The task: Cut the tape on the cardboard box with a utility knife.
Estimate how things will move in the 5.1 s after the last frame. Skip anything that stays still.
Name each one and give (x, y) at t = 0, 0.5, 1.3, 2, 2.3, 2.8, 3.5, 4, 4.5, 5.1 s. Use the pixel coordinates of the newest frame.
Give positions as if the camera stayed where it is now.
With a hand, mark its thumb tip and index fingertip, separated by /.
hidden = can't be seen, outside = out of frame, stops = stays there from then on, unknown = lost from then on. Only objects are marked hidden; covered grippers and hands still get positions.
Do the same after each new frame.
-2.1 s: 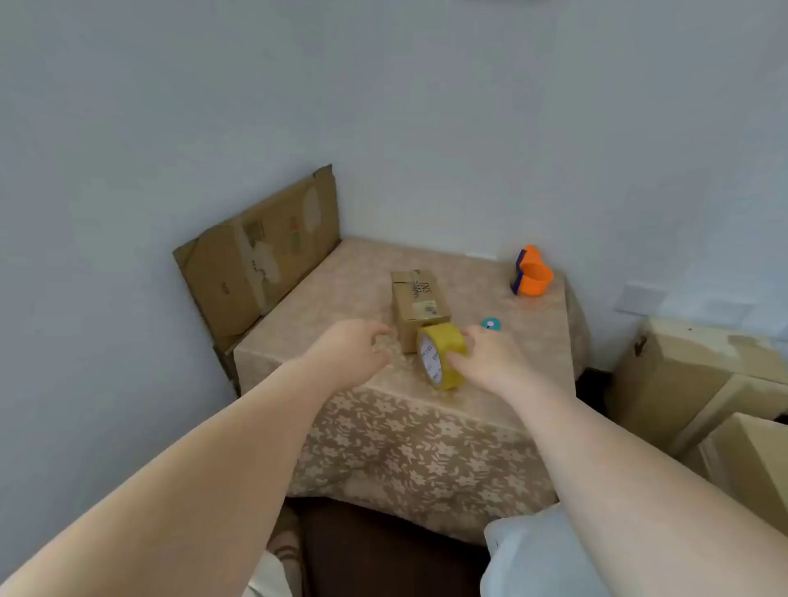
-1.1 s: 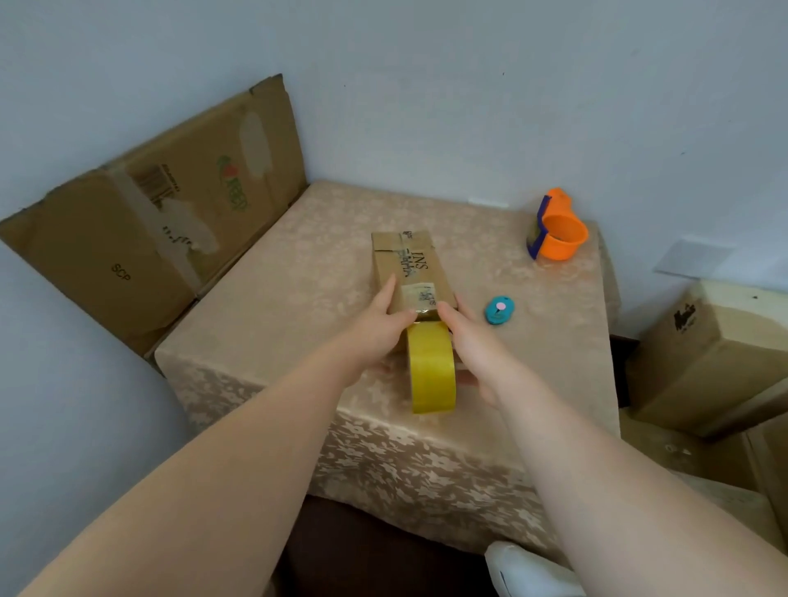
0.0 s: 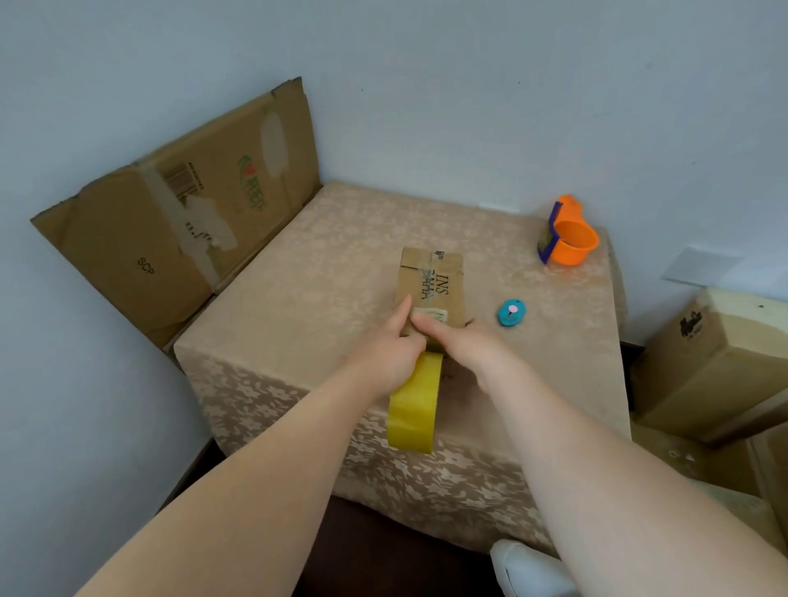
small printed cardboard box: (431, 303) (432, 303) (430, 308) (429, 306) (456, 310) (467, 312) (469, 311) (469, 312) (472, 314) (476, 312)
small teal utility knife: (511, 313) (511, 313) (512, 312) (505, 373) (499, 299) (471, 302) (445, 319) (443, 322) (470, 294) (454, 332)
left hand: (429, 333)/(415, 288) (424, 330)/(413, 291) (434, 325)/(427, 286) (431, 329)/(421, 296) (443, 330)/(444, 291) (446, 344)/(438, 323) (444, 352)/(439, 323) (442, 357)/(435, 312) (433, 354)/(418, 305) (441, 360)/(427, 310)
right hand: (412, 312)/(432, 323) (441, 298)/(458, 320) (505, 333)/(501, 319) (496, 366)/(512, 368) (486, 289)/(496, 302) (459, 289)/(465, 305) (431, 338)/(449, 315) (430, 342)/(446, 320) (461, 295)/(453, 289) (447, 332)/(456, 332)

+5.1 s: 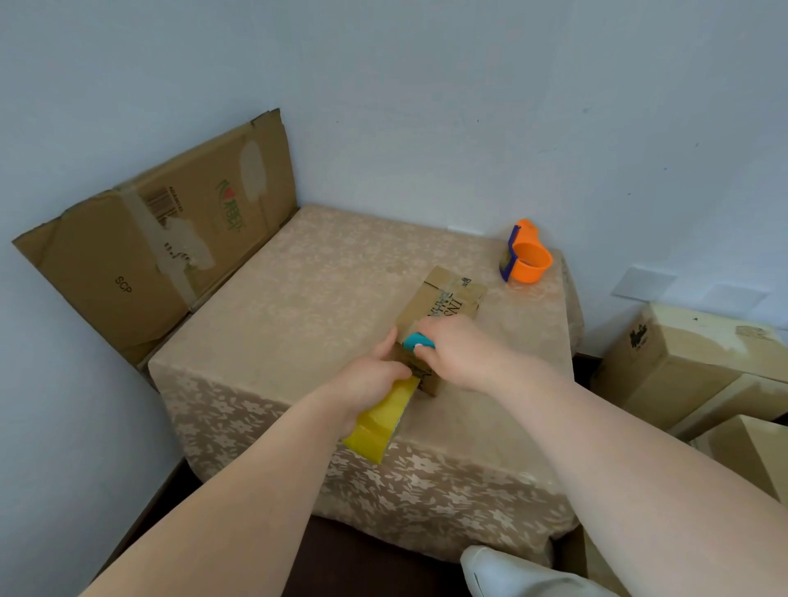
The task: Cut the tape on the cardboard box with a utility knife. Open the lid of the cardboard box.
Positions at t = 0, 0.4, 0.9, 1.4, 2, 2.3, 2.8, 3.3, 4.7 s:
yellowish transparent tape roll: (380, 418) (381, 421) (378, 422) (379, 422) (378, 422) (380, 422) (383, 422) (372, 414) (304, 358)
small teal utility knife: (420, 343) (411, 355) (404, 356) (406, 353) (399, 356) (412, 360) (457, 379) (478, 410) (478, 410)
left hand: (407, 370)/(395, 324) (412, 378)/(395, 327) (411, 379)/(393, 331) (411, 376)/(397, 330) (411, 375)/(404, 334) (409, 372)/(395, 325) (414, 373)/(402, 323) (397, 362)/(362, 325) (413, 346)/(423, 308)
right hand: (413, 344)/(421, 344) (406, 351)/(407, 341) (406, 353)/(397, 343) (406, 349)/(394, 339) (406, 347)/(392, 340) (421, 353)/(413, 349) (472, 378)/(474, 378) (468, 354)/(468, 341) (446, 362)/(453, 299)

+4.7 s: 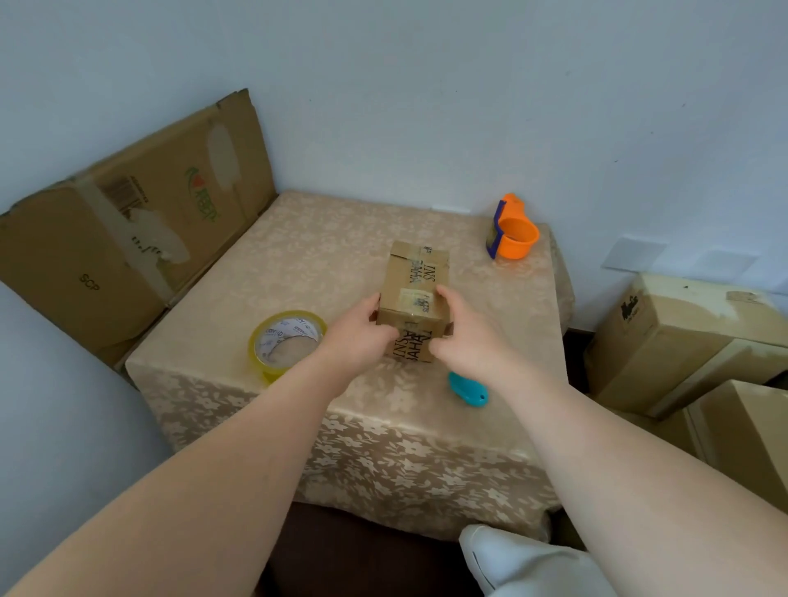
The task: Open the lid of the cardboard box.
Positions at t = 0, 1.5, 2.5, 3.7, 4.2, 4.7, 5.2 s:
small printed cardboard box: (415, 299) (417, 343) (376, 349) (402, 329) (406, 328) (403, 329) (388, 329)
left hand: (396, 329)/(405, 289) (418, 321)/(389, 311) (380, 270)/(357, 318) (398, 276)/(385, 277) (379, 271)/(388, 267) (376, 269)/(375, 278) (343, 271)/(355, 295)
right hand: (432, 343)/(436, 278) (445, 395)/(426, 299) (399, 388)/(383, 279) (394, 390)/(410, 288) (398, 383)/(420, 285) (395, 382)/(418, 286) (390, 385)/(403, 288)

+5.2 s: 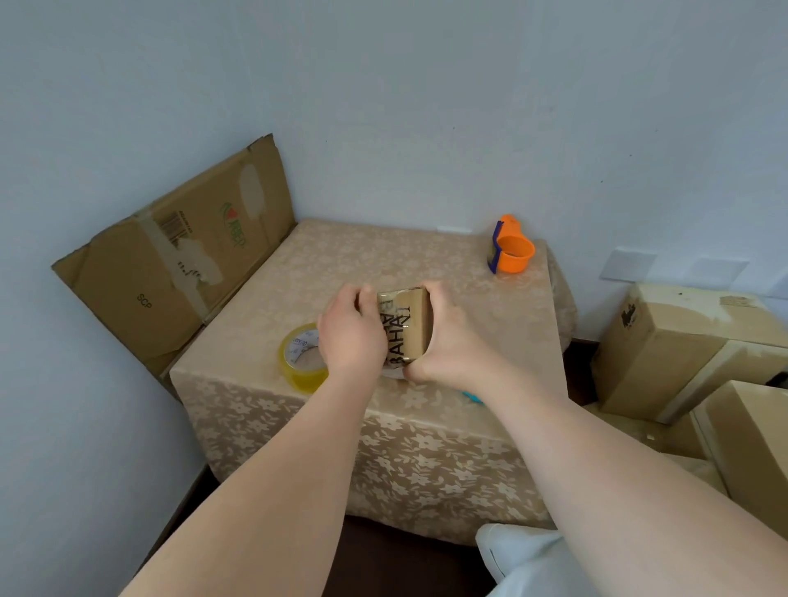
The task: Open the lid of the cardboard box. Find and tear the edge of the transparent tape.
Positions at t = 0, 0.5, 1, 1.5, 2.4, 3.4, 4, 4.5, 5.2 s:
yellowish transparent tape roll: (313, 358) (313, 358) (313, 358) (338, 357) (392, 356) (380, 372) (377, 348) (393, 343) (377, 354)
small printed cardboard box: (400, 326) (407, 302) (430, 252) (417, 252) stops
left hand: (361, 281)/(371, 301) (377, 263)/(402, 291) (407, 274)/(419, 247) (402, 252)/(401, 236) (393, 363)/(399, 349) (368, 334)/(379, 332) (380, 353)/(363, 310) (405, 366)/(402, 338) (396, 373)/(371, 308)
right hand: (403, 376)/(411, 294) (410, 335)/(416, 253) (439, 292)/(445, 260) (423, 287)/(421, 254) (388, 325)/(404, 316) (389, 331)/(376, 326) (394, 322)/(392, 320) (405, 316)/(398, 320) (391, 337)/(369, 345)

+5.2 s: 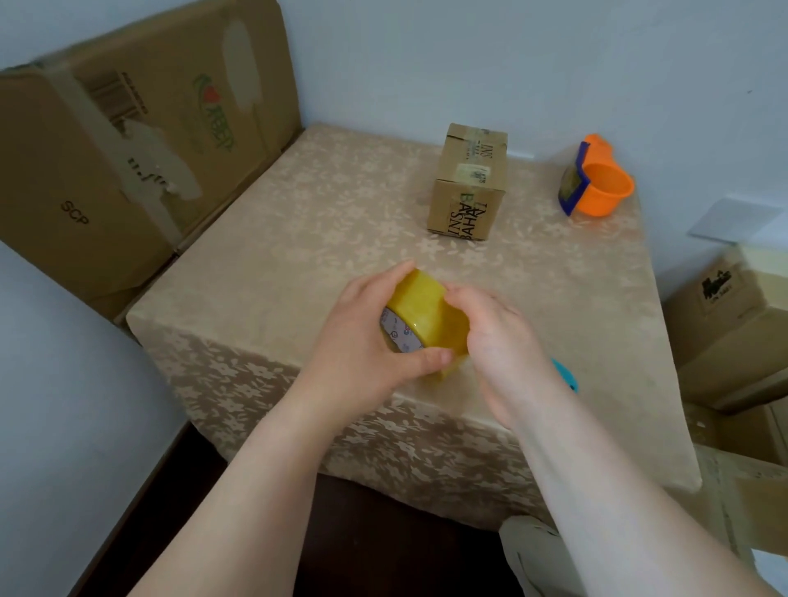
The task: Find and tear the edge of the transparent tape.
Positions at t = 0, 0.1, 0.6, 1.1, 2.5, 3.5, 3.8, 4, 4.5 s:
yellowish transparent tape roll: (422, 322) (421, 325) (401, 327) (403, 330) (414, 332) (406, 329) (406, 325) stops
left hand: (455, 358)/(419, 253) (455, 360)/(419, 253) (426, 351)/(404, 261) (435, 357)/(412, 267) (447, 365)/(428, 270) (433, 356)/(419, 265) (428, 353)/(420, 267) (427, 352)/(420, 261) (422, 338)/(421, 268)
right hand: (445, 300)/(418, 313) (446, 298)/(421, 314) (428, 311)/(402, 278) (448, 307)/(426, 267) (456, 334)/(441, 259) (447, 324)/(422, 284) (434, 311)/(418, 291) (431, 307)/(426, 307) (434, 306)/(441, 313)

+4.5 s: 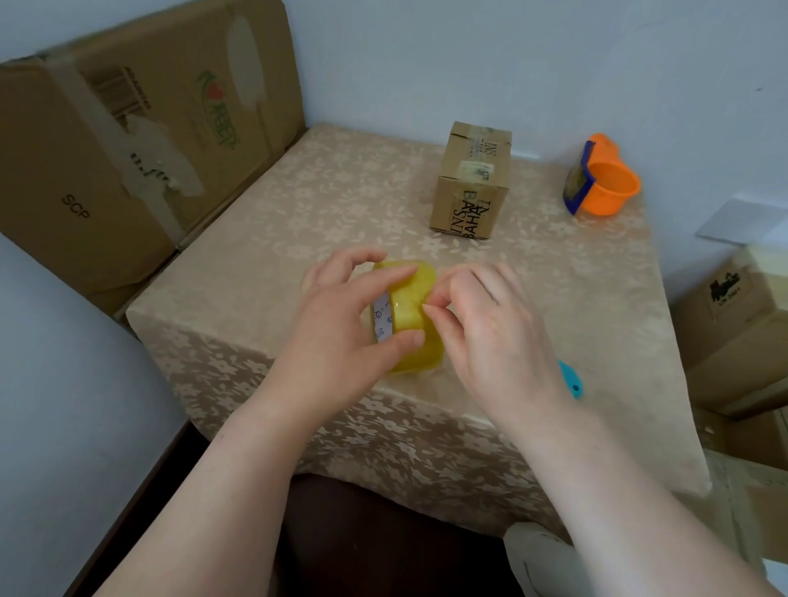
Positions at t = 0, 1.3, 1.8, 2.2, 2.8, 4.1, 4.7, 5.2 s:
yellowish transparent tape roll: (408, 316) (401, 309) (401, 310) (397, 310) (404, 324) (412, 332) stops
left hand: (422, 334)/(422, 262) (407, 323)/(410, 273) (409, 324)/(409, 278) (394, 300)/(392, 300) (398, 289)/(389, 298) (394, 287)/(401, 268) (399, 289)/(405, 266) (401, 288)/(404, 266)
right hand: (435, 301)/(442, 308) (423, 286)/(417, 288) (418, 289)/(413, 302) (407, 304)/(408, 300) (415, 287)/(417, 295) (424, 289)/(421, 268) (430, 286)/(426, 258) (428, 288)/(418, 269)

